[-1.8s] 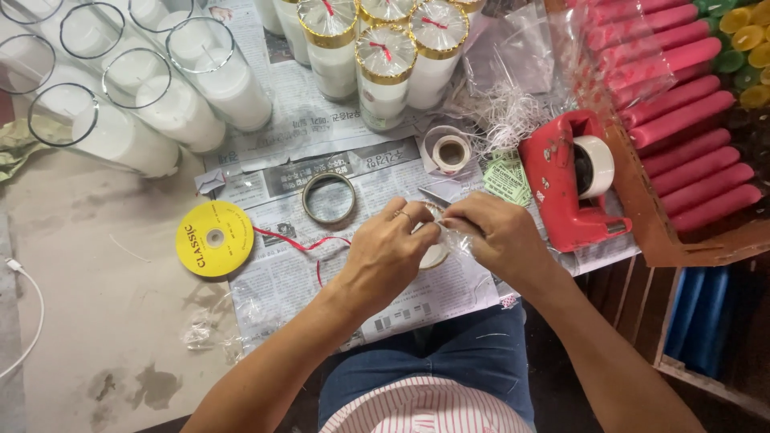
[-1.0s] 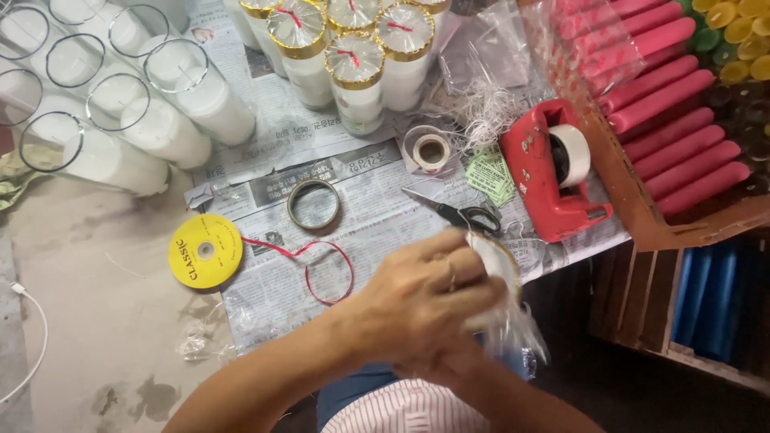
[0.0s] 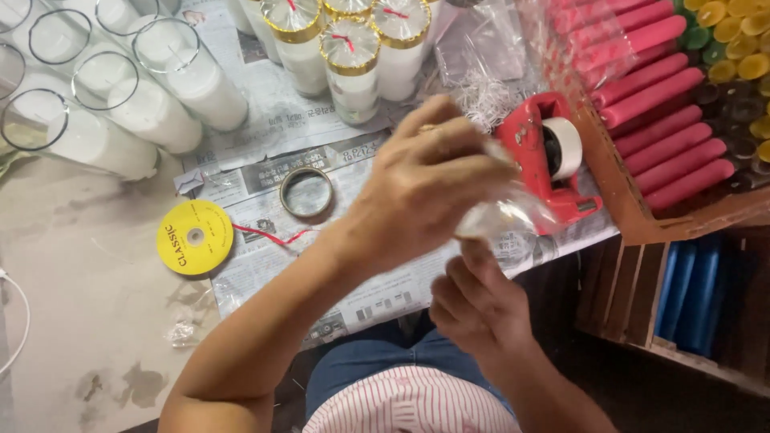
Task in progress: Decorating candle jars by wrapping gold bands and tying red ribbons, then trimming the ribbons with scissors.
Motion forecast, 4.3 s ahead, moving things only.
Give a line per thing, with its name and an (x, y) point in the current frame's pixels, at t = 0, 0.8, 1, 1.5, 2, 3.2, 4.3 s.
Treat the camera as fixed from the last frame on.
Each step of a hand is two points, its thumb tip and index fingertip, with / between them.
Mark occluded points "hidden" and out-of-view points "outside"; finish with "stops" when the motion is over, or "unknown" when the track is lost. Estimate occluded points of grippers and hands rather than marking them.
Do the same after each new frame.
cellophane-wrapped candle jar with gold band: (493, 207) (499, 364) (425, 315) (399, 243) (404, 243) (412, 251) (406, 246)
thin white string: (464, 239) (486, 285) hidden hidden hidden (402, 289) (387, 235)
left hand: (513, 185)/(519, 189) (469, 369)/(468, 363) (414, 302)/(427, 324) (392, 234)/(409, 244) (394, 222)/(407, 231) (394, 218)/(396, 233) (372, 242)/(381, 243)
right hand: (468, 266)/(472, 276) (412, 267)/(421, 261) (420, 236)/(418, 233) (412, 202)/(410, 220) (453, 207)/(448, 220) (412, 303)/(408, 311) (377, 209)/(389, 213)

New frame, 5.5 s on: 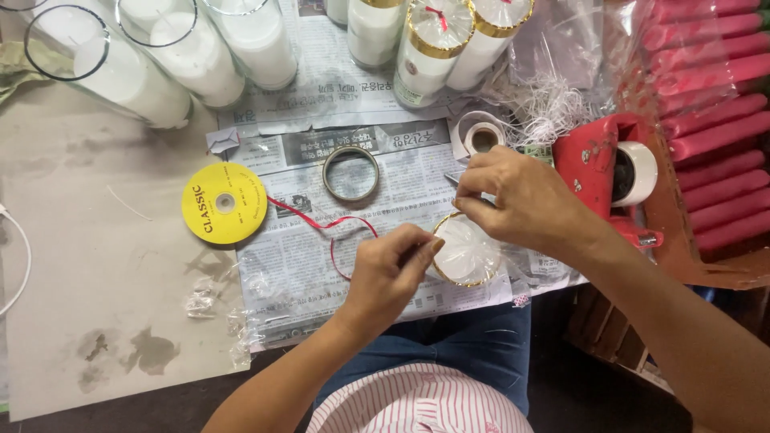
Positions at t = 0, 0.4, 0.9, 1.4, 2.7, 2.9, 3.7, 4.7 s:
black-handled scissors: (454, 182) (454, 182) (454, 182) (454, 182) (492, 336) (486, 313) (493, 211) (489, 208)
red ribbon: (328, 225) (328, 225) (328, 225) (328, 225) (328, 225) (328, 225) (333, 223) (376, 263)
thin white string: (452, 229) (474, 233) (474, 241) (483, 259) (462, 263) (461, 262) hidden hidden
left hand: (436, 244)/(441, 247) (434, 281)/(431, 293) (445, 249)/(445, 258) (475, 291)/(474, 296) (451, 260)/(443, 266) (453, 272)/(444, 276) (341, 273)/(346, 270) (434, 360)/(435, 349)
right hand: (457, 203)/(470, 207) (488, 189)/(495, 193) (494, 186)/(491, 201) (483, 176)/(478, 185) (528, 391)/(469, 339) (519, 350)/(458, 312) (509, 254)/(519, 241) (460, 330)/(465, 325)

